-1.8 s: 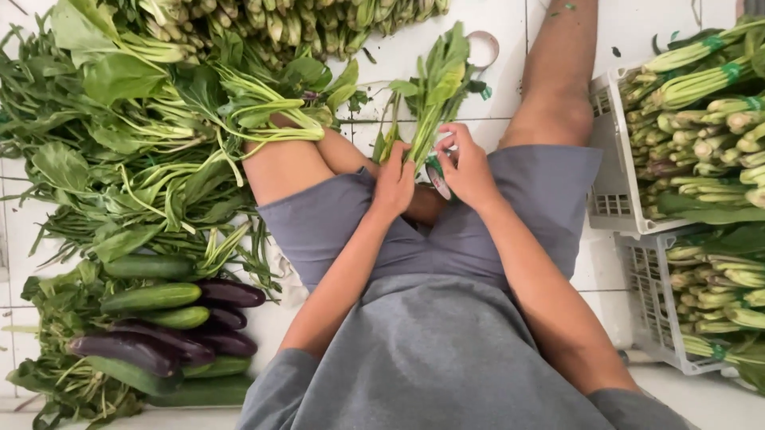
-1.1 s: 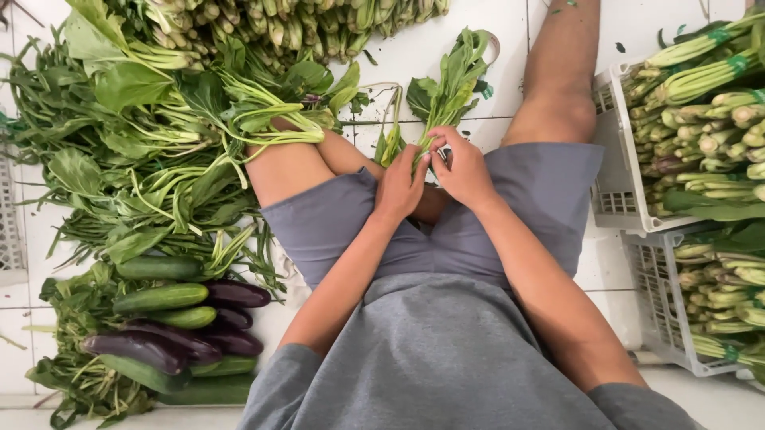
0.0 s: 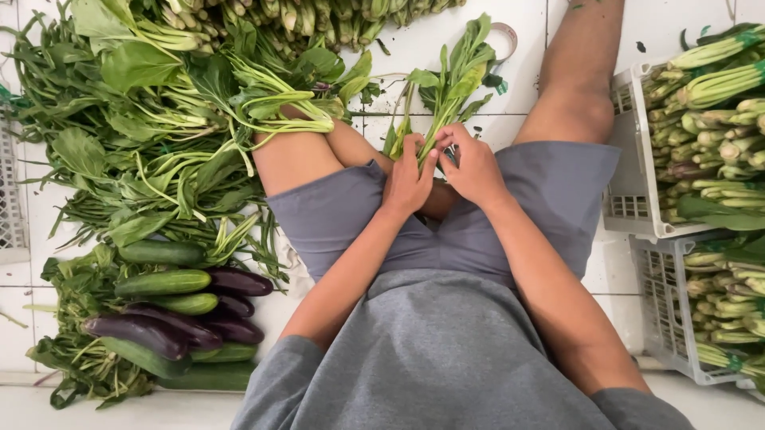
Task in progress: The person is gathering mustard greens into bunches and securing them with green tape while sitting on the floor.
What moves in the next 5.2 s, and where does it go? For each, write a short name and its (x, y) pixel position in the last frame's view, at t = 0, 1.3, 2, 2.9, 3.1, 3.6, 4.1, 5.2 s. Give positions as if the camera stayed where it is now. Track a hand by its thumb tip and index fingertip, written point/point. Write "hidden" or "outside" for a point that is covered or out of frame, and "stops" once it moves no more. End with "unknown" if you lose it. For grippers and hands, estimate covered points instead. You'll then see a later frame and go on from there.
left hand: (432, 151)/(424, 142) (427, 151)/(426, 154) (420, 149)/(420, 149) (423, 144)/(429, 151) (421, 144)/(428, 153) (417, 145)/(420, 154) (404, 140)/(416, 147) (415, 151)/(427, 147)
right hand: (440, 157)/(440, 142) (439, 144)/(447, 140) (451, 189)/(457, 160) (442, 152)/(451, 138) (442, 153)/(450, 139) (447, 154)/(449, 140) (446, 156)/(453, 146) (446, 158)/(446, 155)

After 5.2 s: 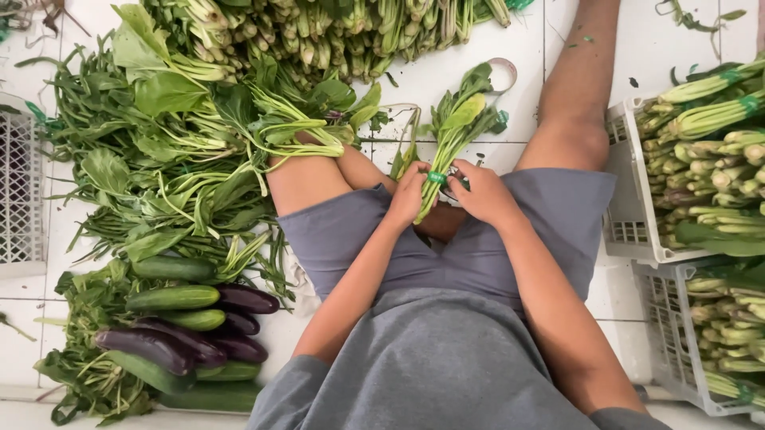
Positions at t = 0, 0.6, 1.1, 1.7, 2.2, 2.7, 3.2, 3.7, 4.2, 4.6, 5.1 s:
long bunch of mustard greens with a yellowish leaf: (454, 134) (449, 130) (436, 128) (427, 124) (432, 123) (432, 123) (417, 129) (421, 123) (412, 127) (425, 113) (429, 110)
roll of green printed tape: (455, 183) (458, 179) (455, 182) (453, 177) (454, 177) (452, 178) (458, 177) (446, 180) (426, 178) (426, 173) (431, 173)
left hand: (422, 174)/(433, 171) (430, 166)/(434, 183) (422, 168)/(428, 174) (413, 163)/(427, 167) (428, 165)/(431, 169) (426, 162)/(438, 157) (427, 166)/(432, 157) (424, 164)/(434, 155) (429, 183)/(433, 173) (425, 178)/(439, 156) (422, 178)/(443, 158)
right hand: (452, 180)/(452, 177) (452, 182)/(450, 172) (450, 183)/(454, 173) (449, 172)/(450, 169) (444, 176)/(444, 170) (442, 177)/(439, 168) (446, 172)/(446, 167) (429, 188)/(440, 167) (449, 181)/(445, 168) (459, 168)/(451, 160) (455, 164)/(451, 156)

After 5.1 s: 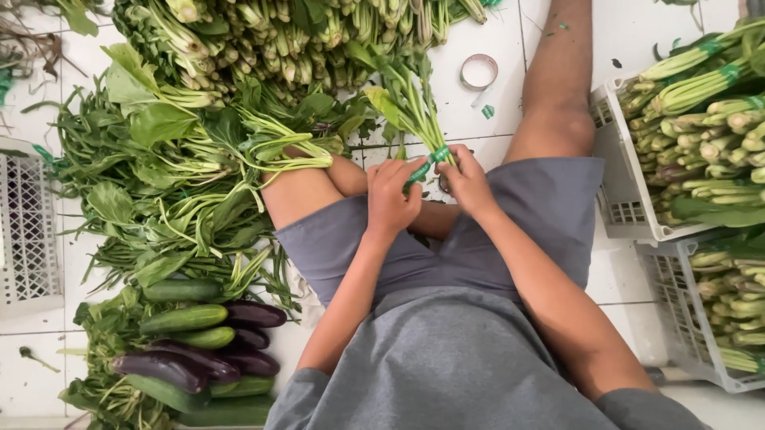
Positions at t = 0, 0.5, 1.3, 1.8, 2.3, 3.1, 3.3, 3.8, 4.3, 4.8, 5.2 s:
long bunch of mustard greens with a yellowish leaf: (412, 113) (404, 111) (391, 128) (385, 134) (380, 128) (376, 129) (378, 130) (375, 129) (376, 133) (373, 128) (372, 126)
roll of green printed tape: (417, 176) (452, 170) (434, 171) (414, 173) (430, 156) (431, 160) stops
scissors with dark and teal handles: hidden hidden hidden hidden (446, 186) (446, 186) (446, 186) (447, 181) (449, 172) (433, 217) (435, 207)
left hand: (409, 180)/(428, 160) (453, 174)/(456, 144) (399, 160)/(408, 157) (378, 167)/(404, 174) (383, 161)/(395, 145) (399, 171)/(393, 165) (400, 171)/(399, 163) (397, 171)/(395, 162) (395, 168)/(392, 161) stops
right hand: (444, 164)/(439, 156) (444, 158)/(445, 167) (420, 170)/(428, 174) (428, 167)/(427, 173) (448, 150)/(444, 159) (445, 159)/(439, 169) (443, 162)/(439, 166) (458, 186)/(462, 170) (447, 184)/(458, 180) (439, 221)/(429, 211) (437, 208)/(437, 211)

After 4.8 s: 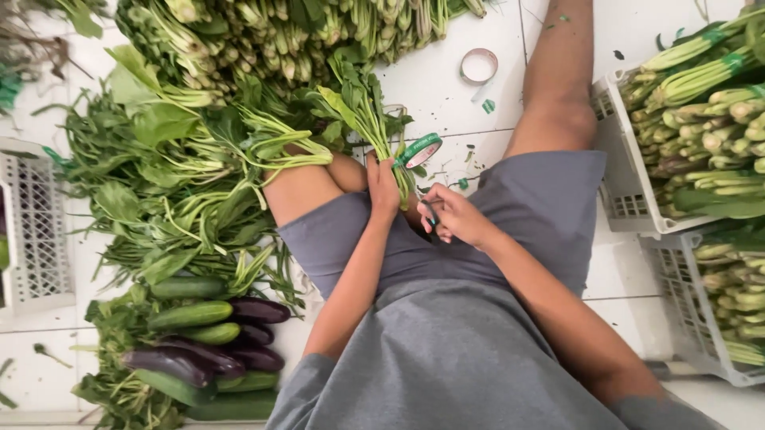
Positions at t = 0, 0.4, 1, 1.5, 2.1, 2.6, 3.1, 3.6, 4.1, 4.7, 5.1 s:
long bunch of mustard greens with a yellowish leaf: (368, 122) (368, 119) (366, 120) (364, 123) (376, 126) (366, 134) (366, 138) (427, 134) (488, 114) (656, 94) outside
roll of green printed tape: (420, 152) (419, 154) (418, 152) (418, 153) (428, 158) (439, 172) stops
scissors with dark and teal handles: (427, 208) (428, 197) (426, 198) (424, 198) (420, 202) (425, 197) (431, 182) hidden hidden (429, 173) (429, 173)
left hand: (390, 160)/(386, 152) (389, 162)/(385, 153) (389, 163)/(385, 152) (386, 162)/(384, 156) (396, 167)/(395, 159) (382, 157)/(385, 160) (387, 160)/(391, 159) (442, 193)/(447, 194) (454, 187)/(455, 178) (542, 178)/(543, 180) (668, 145)/(698, 104)
right hand: (434, 212)/(424, 203) (432, 199)/(432, 202) (426, 196)/(431, 206) (422, 197)/(429, 207) (416, 201)/(418, 203) (427, 202)/(430, 189) (434, 186)/(439, 186) (468, 103)/(424, 119) (512, 94)/(514, 85) (611, 116)/(610, 106) outside

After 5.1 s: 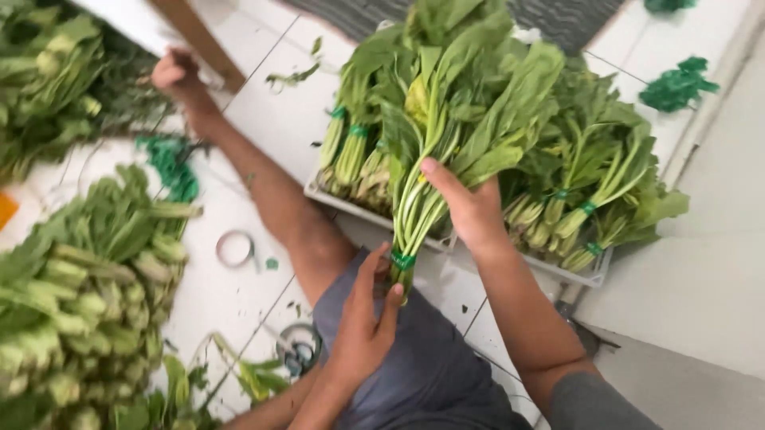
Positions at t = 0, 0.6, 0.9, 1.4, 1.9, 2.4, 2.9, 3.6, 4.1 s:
long bunch of mustard greens with a yellowish leaf: (445, 149) (456, 46) (454, 69) hidden hidden hidden hidden hidden hidden
small leafy bunch of mustard greens: outside outside outside outside outside outside outside outside (172, 422)
left hand: (399, 291)/(388, 247) (434, 180)/(434, 138) (388, 224)/(373, 182) (199, 388)/(188, 378) outside outside outside outside (235, 401)/(252, 380)
right hand: (430, 170)/(433, 148) (438, 139)/(456, 101) (387, 179)/(377, 184) (216, 396)/(205, 394) (171, 429)/(158, 407) outside/(155, 425) outside (184, 421)/(188, 406) (254, 411)/(241, 384)

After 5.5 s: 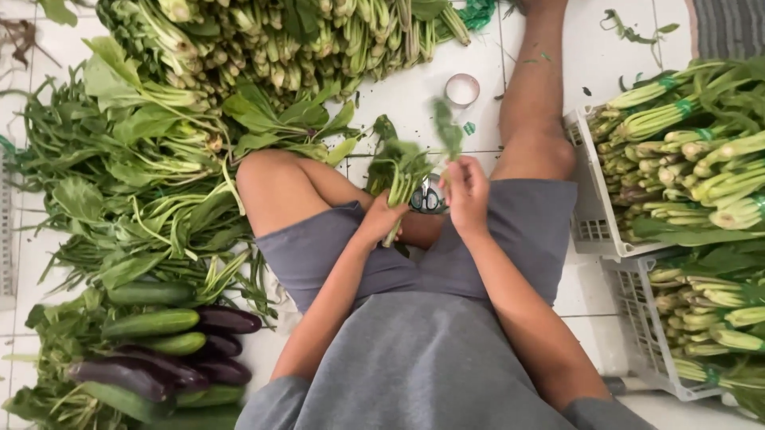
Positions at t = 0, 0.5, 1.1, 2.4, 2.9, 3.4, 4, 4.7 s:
small leafy bunch of mustard greens: (399, 177) (391, 171) (388, 167) (398, 185) (402, 187) (435, 187) (326, 156) (312, 142)
left hand: (404, 207)/(401, 202) (397, 199)/(392, 189) (397, 182)/(394, 182) (399, 210)/(407, 205) (415, 220)/(420, 215) (431, 227)/(421, 231) (350, 172)/(358, 192) (341, 166)/(343, 163)
right hand: (455, 164)/(446, 167) (404, 201)/(412, 185) (405, 206)/(398, 200) (454, 174)/(455, 157) (434, 158)/(401, 188) (422, 175)/(447, 151) (425, 175)/(419, 174) (398, 149)/(387, 137)

